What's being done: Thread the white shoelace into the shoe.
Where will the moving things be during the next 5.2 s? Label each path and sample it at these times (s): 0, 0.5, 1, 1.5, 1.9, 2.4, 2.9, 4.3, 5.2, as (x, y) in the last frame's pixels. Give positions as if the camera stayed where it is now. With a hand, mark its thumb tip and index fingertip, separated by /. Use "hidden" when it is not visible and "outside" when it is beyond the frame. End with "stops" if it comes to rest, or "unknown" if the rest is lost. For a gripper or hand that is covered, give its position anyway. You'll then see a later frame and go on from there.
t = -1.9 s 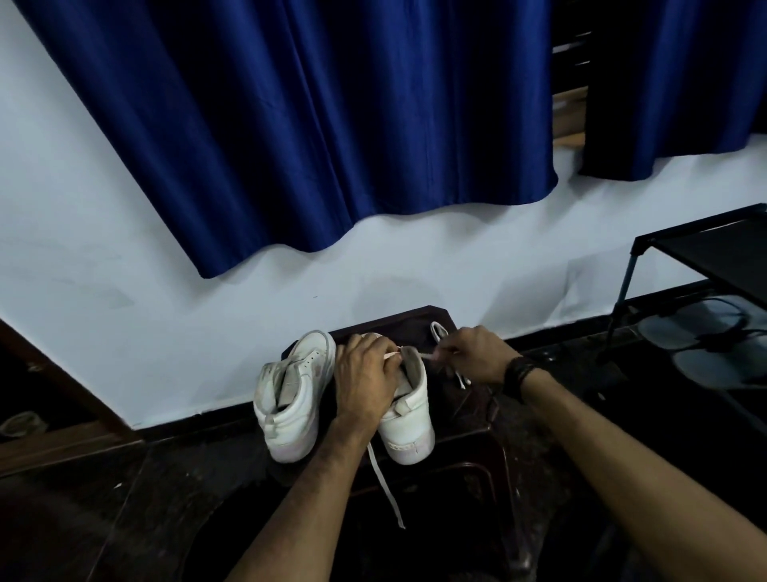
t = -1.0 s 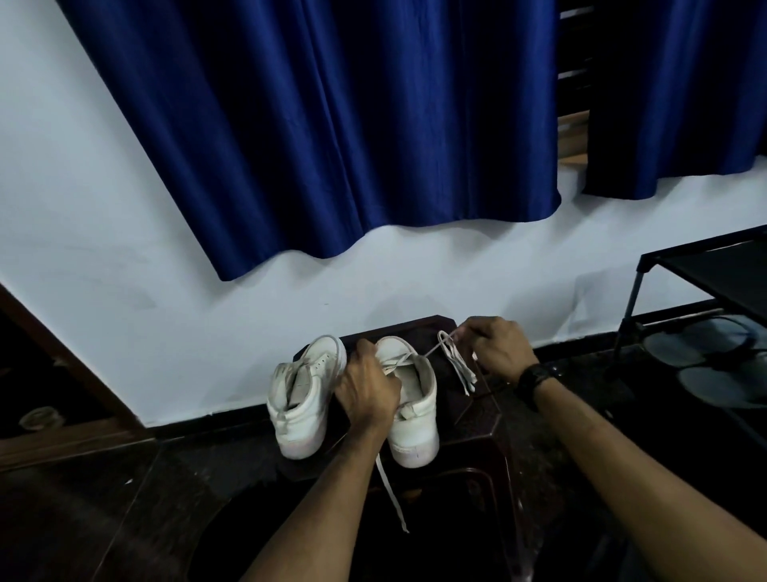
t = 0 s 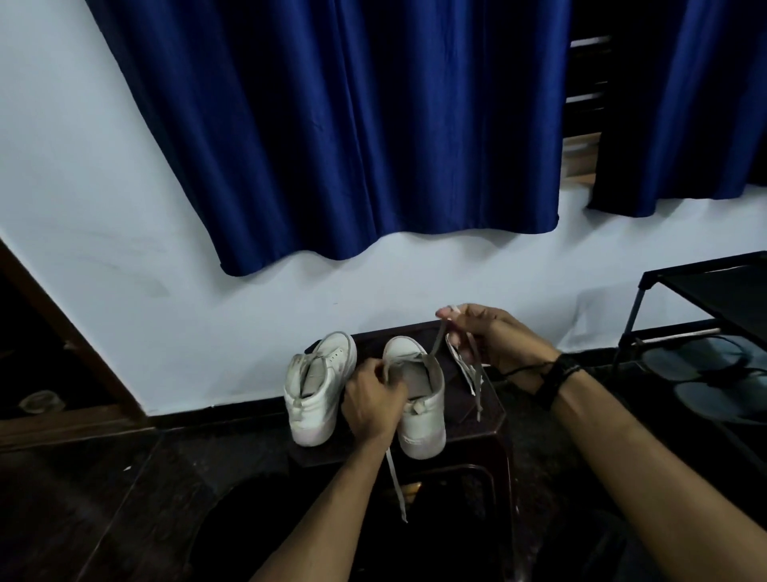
white shoelace: (433, 352) (445, 325) (422, 374) (402, 362) (390, 380) (387, 413) stops
left hand: (392, 367)/(388, 369) (428, 332)/(441, 362) (408, 370)/(419, 388) (399, 355)/(394, 362) (383, 368)/(386, 374) (381, 376)/(377, 374) (381, 376)/(375, 374) (371, 378)/(378, 373) (370, 384)/(372, 386)
right hand: (448, 313)/(436, 317) (432, 298)/(422, 280) (456, 361)/(481, 347) (414, 352)/(407, 357) (403, 350)/(396, 353) (402, 363)/(392, 362) (398, 361)/(392, 359) (388, 377)/(398, 375) (394, 376)/(408, 373)

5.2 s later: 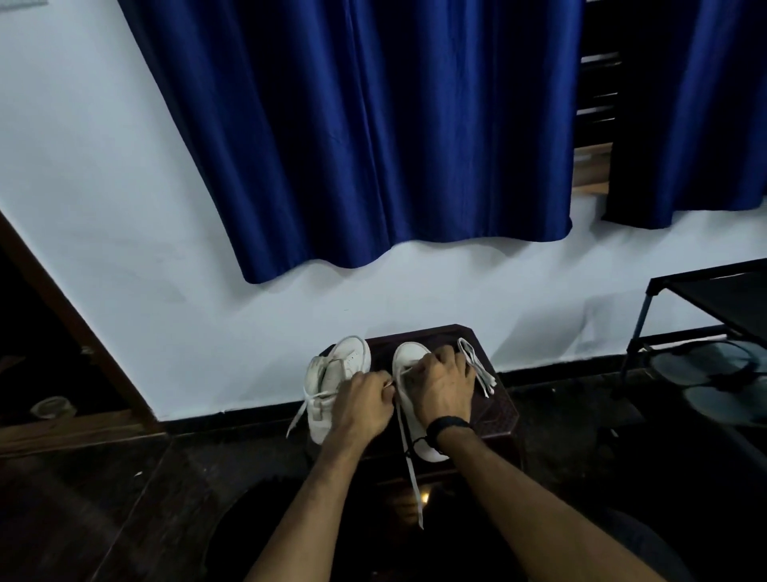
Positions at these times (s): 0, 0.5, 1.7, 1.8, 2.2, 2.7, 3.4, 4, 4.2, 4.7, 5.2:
white shoelace: (399, 414) (395, 445) (381, 364) (380, 366) (395, 386) (433, 362) (433, 367) (431, 365) (435, 366) (438, 364) (430, 365)
left hand: (388, 384)/(390, 387) (391, 415)/(398, 417) (340, 331)/(342, 327) (326, 340)/(329, 338) (422, 325)/(424, 356) (420, 358)/(422, 368) (425, 360)/(423, 366) (427, 364)/(428, 365) (433, 366)/(432, 368) (427, 367)/(430, 367) (428, 358)/(422, 360)
right hand: (410, 377)/(424, 375) (415, 376)/(425, 371) (404, 341)/(399, 357) (429, 334)/(422, 353) (417, 335)/(421, 354) (448, 365)/(446, 366) (450, 368)/(448, 367) (446, 373)/(446, 374) (446, 374)/(446, 371) (442, 371)/(441, 365) (441, 370)/(436, 370)

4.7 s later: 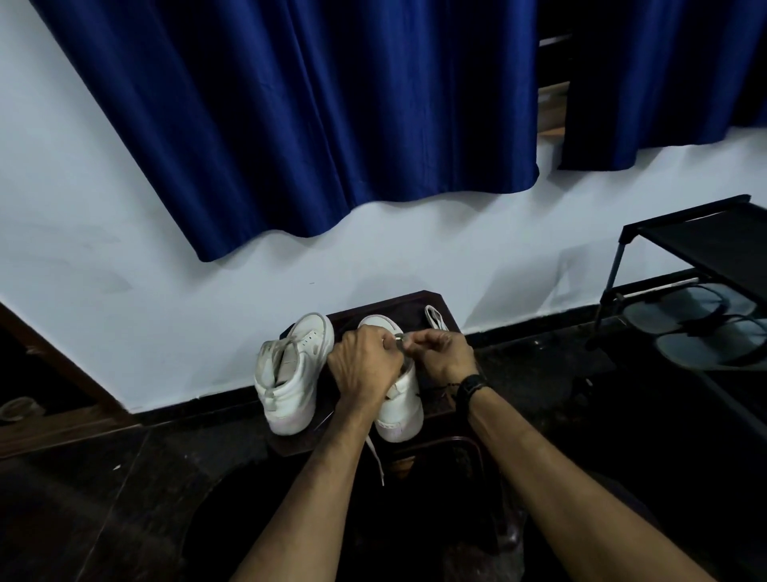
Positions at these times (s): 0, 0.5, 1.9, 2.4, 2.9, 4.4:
white shoelace: (399, 338) (390, 340) (411, 332) (390, 340) (384, 343) (362, 341)
white high-top sneaker: (394, 382) (395, 382) (398, 383) (393, 382) (378, 375) (378, 375)
left hand: (386, 343)/(390, 343) (387, 333)/(382, 335) (372, 370)/(353, 332) (368, 362)/(361, 349) (384, 348)/(357, 364) (361, 357)/(357, 375)
right hand: (404, 345)/(402, 339) (404, 344)/(398, 345) (461, 300)/(453, 312) (421, 357)/(430, 330) (399, 346)/(421, 345) (391, 338)/(397, 334)

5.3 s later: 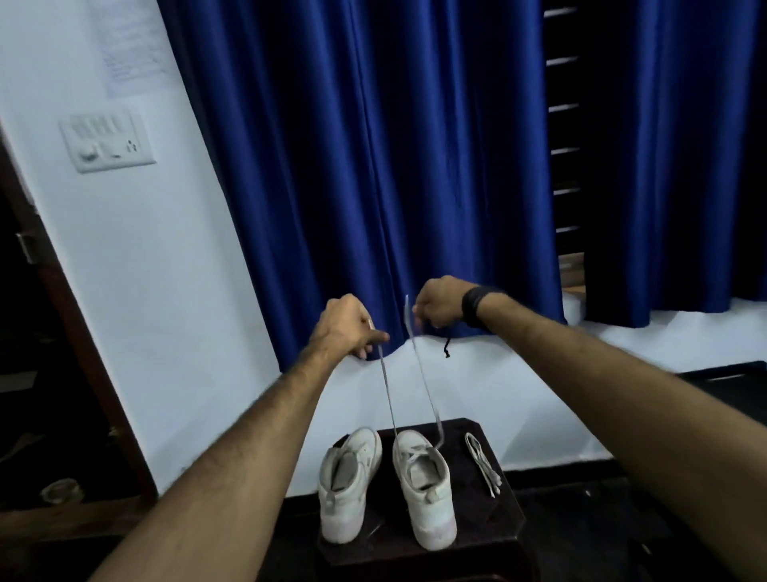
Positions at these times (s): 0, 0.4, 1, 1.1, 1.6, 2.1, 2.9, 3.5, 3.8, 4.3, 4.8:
white shoelace: (410, 402) (395, 432) (394, 427) (395, 424) (406, 386) (403, 394) (374, 424) (401, 457) (399, 456) (388, 427) (396, 422)
left hand: (389, 337)/(374, 343) (387, 333)/(378, 341) (377, 322)/(373, 335) (380, 322)/(374, 334) (383, 308)/(383, 318) (379, 304)/(379, 317) (386, 340)/(383, 353) (398, 456)/(394, 464) (392, 447)/(393, 451) (373, 391)/(368, 404) (384, 322)/(373, 331)
right hand: (419, 314)/(420, 327) (430, 411)/(448, 415) (423, 423)/(423, 430) (426, 380)/(423, 380) (412, 302)/(400, 296) (382, 324)/(383, 325) (391, 476)/(401, 456) (399, 464)/(401, 450) (404, 465)/(404, 449) (422, 459)/(425, 458) (415, 361)/(409, 369)

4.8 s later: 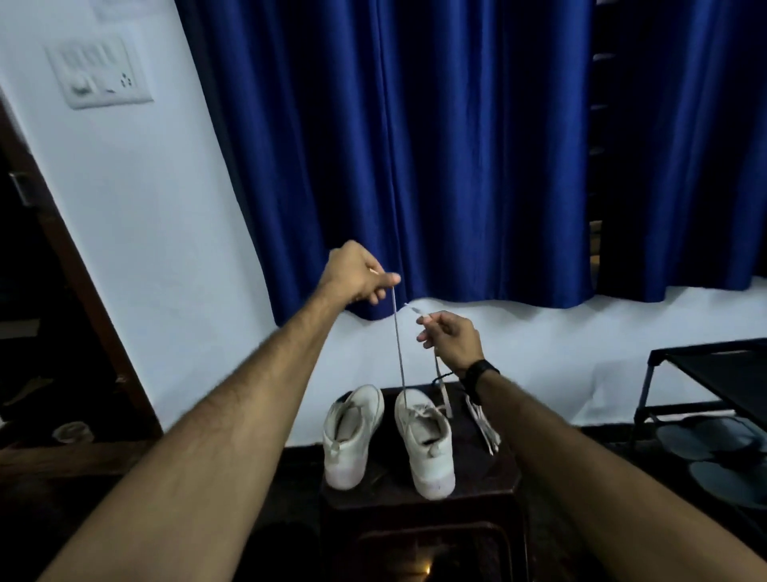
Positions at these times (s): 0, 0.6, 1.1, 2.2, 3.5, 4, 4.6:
white shoelace: (405, 378) (418, 342) (412, 341) (420, 321) (414, 346) (395, 427) (410, 438)
left hand: (398, 278)/(385, 287) (413, 261)/(404, 265) (393, 257)/(391, 266) (421, 229)/(423, 242) (430, 217)/(422, 242) (412, 387)/(399, 407) (405, 428)/(408, 438)
right hand: (425, 320)/(419, 328) (410, 264)/(403, 279) (396, 274)/(394, 287) (401, 431)/(401, 404) (400, 454)/(400, 433) (411, 432)/(403, 419) (414, 436)/(403, 425)

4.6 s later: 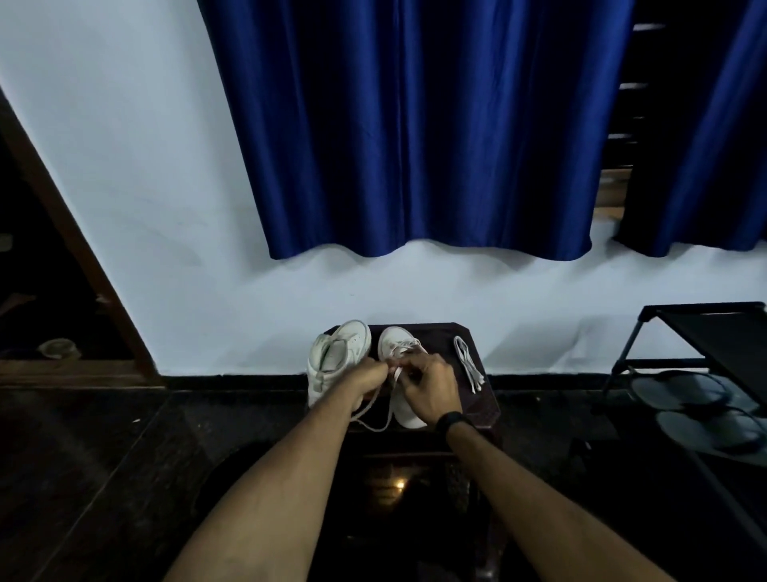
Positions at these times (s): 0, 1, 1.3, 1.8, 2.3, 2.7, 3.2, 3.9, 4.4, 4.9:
white shoelace: (395, 376) (390, 278) (410, 266) (417, 255) (418, 255) (418, 252) (405, 264) (418, 313) (419, 315) (403, 332)
left hand: (392, 366)/(393, 375) (375, 217)/(365, 209) (393, 183)/(402, 187) (412, 169)/(420, 172) (416, 161)/(417, 160) (414, 164)/(416, 166) (357, 186)/(364, 191) (411, 322)/(408, 314) (406, 311)/(415, 316) (407, 321)/(412, 321)
right hand: (400, 374)/(390, 362) (386, 367)/(392, 345) (391, 369)/(394, 340) (375, 372)/(396, 330) (372, 377)/(395, 332) (380, 369)/(397, 344) (413, 274)/(401, 289) (410, 266)/(420, 277) (423, 296)/(430, 308) (399, 338)/(399, 344)

